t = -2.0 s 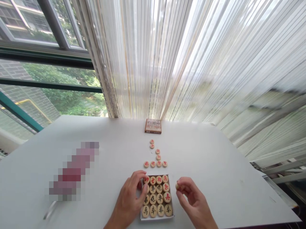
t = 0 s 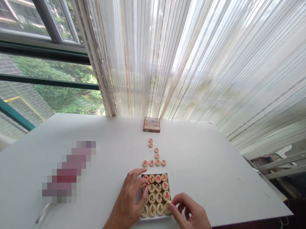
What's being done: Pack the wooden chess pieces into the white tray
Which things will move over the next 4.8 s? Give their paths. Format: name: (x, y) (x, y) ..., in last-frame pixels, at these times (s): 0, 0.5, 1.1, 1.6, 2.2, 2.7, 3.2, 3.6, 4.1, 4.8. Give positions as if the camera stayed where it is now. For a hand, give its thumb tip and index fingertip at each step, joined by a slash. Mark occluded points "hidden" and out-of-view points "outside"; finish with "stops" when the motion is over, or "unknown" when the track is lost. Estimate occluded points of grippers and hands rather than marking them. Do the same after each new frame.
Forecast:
round wooden chess piece with red character: (151, 145) (151, 145) (151, 145) (151, 145) (151, 145) (151, 145) (151, 145) (151, 145) (145, 144) (141, 157)
left hand: (144, 188)/(148, 186) (144, 187)/(148, 186) (145, 188)/(148, 186) (143, 186)/(148, 185) (143, 187)/(147, 187) (142, 177)/(147, 176) (150, 140)/(153, 139) (150, 141)/(154, 139) (146, 147)/(149, 145) (141, 160)/(144, 156)
right hand: (169, 202)/(172, 208) (167, 204)/(170, 209) (171, 200)/(170, 200) (176, 199)/(168, 199) (180, 191)/(173, 188) (184, 190)/(178, 188) (184, 191)/(179, 190) (184, 190)/(178, 190) (182, 190)/(177, 190) (181, 192)/(177, 191)

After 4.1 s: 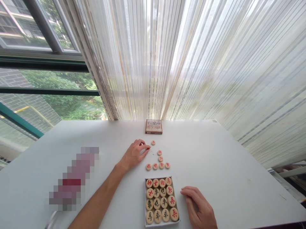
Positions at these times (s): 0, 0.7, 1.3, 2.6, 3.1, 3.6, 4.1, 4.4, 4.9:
round wooden chess piece with red character: (148, 148) (143, 162) (147, 172) (143, 177) (150, 182) (165, 201) (165, 206) (166, 209) (166, 213)
left hand: (148, 150)/(151, 148) (143, 165)/(146, 161) (147, 177)/(148, 167) (144, 182)/(142, 172) (150, 187)/(149, 182) (162, 206)/(165, 204) (165, 219)/(167, 217) (166, 217)/(167, 216) (165, 215)/(168, 215)
right hand: (187, 195)/(182, 194) (186, 196)/(182, 195) (186, 196)/(182, 196) (187, 197)/(182, 195) (187, 197)/(182, 196) (186, 200)/(179, 196) (186, 203)/(172, 191) (185, 203)/(171, 193) (187, 206)/(173, 198)

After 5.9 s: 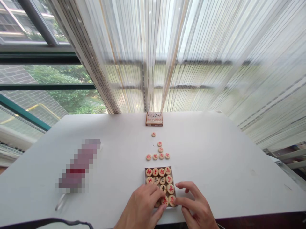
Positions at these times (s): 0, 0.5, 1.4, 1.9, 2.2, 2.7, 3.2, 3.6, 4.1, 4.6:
round wooden chess piece with red character: (153, 134) (153, 134) (153, 134) (153, 134) (153, 134) (152, 143) (155, 170) (156, 178) (164, 191) (160, 190)
left hand: (162, 204)/(166, 201) (156, 185)/(159, 184) (152, 140)/(153, 140) (153, 137)/(153, 131) (154, 136)/(155, 132) (152, 146)/(154, 139) (155, 174)/(156, 164) (155, 183)/(156, 172) (163, 200)/(164, 188) (159, 196)/(160, 185)
right hand: (187, 203)/(174, 203) (188, 197)/(179, 197) (186, 203)/(172, 196) (187, 196)/(177, 192) (187, 194)/(177, 190) (184, 193)/(175, 188) (184, 190)/(177, 182) (182, 189)/(176, 181) (167, 193)/(164, 189) (164, 190)/(162, 187)

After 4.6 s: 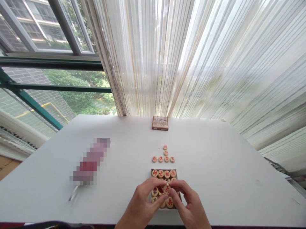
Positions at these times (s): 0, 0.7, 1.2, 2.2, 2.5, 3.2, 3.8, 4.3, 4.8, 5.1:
round wooden chess piece with red character: (167, 189) (152, 179) (151, 175) (153, 174) (154, 176) (161, 183) (162, 195) (162, 200) stops
left hand: (166, 195)/(167, 185) (153, 183)/(151, 176) (152, 178)/(151, 175) (153, 178)/(152, 171) (156, 181)/(154, 175) (160, 187)/(164, 185) (160, 198)/(162, 195) (161, 198)/(163, 199) (159, 198)/(161, 200) (160, 202)/(162, 204)
right hand: (171, 189)/(168, 187) (186, 182)/(183, 179) (185, 182)/(182, 180) stops

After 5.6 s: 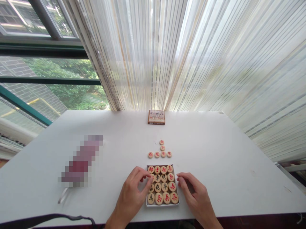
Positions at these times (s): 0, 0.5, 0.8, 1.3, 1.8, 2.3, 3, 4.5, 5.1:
round wooden chess piece with red character: (163, 148) (163, 148) (163, 148) (163, 148) (162, 149) (173, 147) (176, 149) (152, 181) (153, 181)
left hand: (151, 178)/(151, 179) (148, 174)/(148, 177) (147, 175)/(147, 179) (146, 176)/(147, 180) (146, 175)/(147, 179) (146, 175)/(146, 180) (146, 176)/(147, 180) (150, 185)/(152, 177) (150, 185)/(153, 177)
right hand: (181, 178)/(178, 178) (180, 178)/(177, 178) (180, 173)/(176, 172) (161, 141)/(159, 141) (162, 143)/(165, 144) (173, 145)/(175, 145) (177, 150)/(177, 150) (155, 186)/(152, 184) (155, 186)/(152, 183)

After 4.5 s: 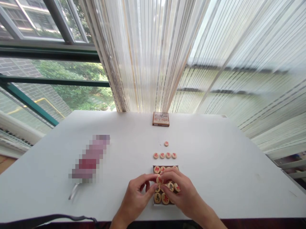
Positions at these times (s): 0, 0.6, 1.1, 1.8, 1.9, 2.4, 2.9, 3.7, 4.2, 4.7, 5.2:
round wooden chess piece with red character: (160, 180) (160, 180) (160, 180) (160, 180) (160, 180) (160, 180) (159, 181) (156, 183) (159, 194) (158, 196) (158, 196)
left hand: (157, 184)/(159, 176) (157, 184)/(159, 176) (157, 185)/(159, 177) (157, 186)/(158, 177) (157, 186)/(158, 178) (157, 186)/(158, 178) (157, 186)/(157, 178) (156, 185)/(155, 183) (161, 195)/(159, 196) (159, 193)/(160, 194) (157, 199)/(162, 194)
right hand: (163, 185)/(160, 183) (163, 184)/(160, 181) (162, 186)/(157, 177) (162, 185)/(158, 176) (161, 185)/(158, 177) (163, 183)/(157, 176) (162, 184)/(158, 178) (196, 171)/(193, 168) (194, 171)/(192, 168) stops

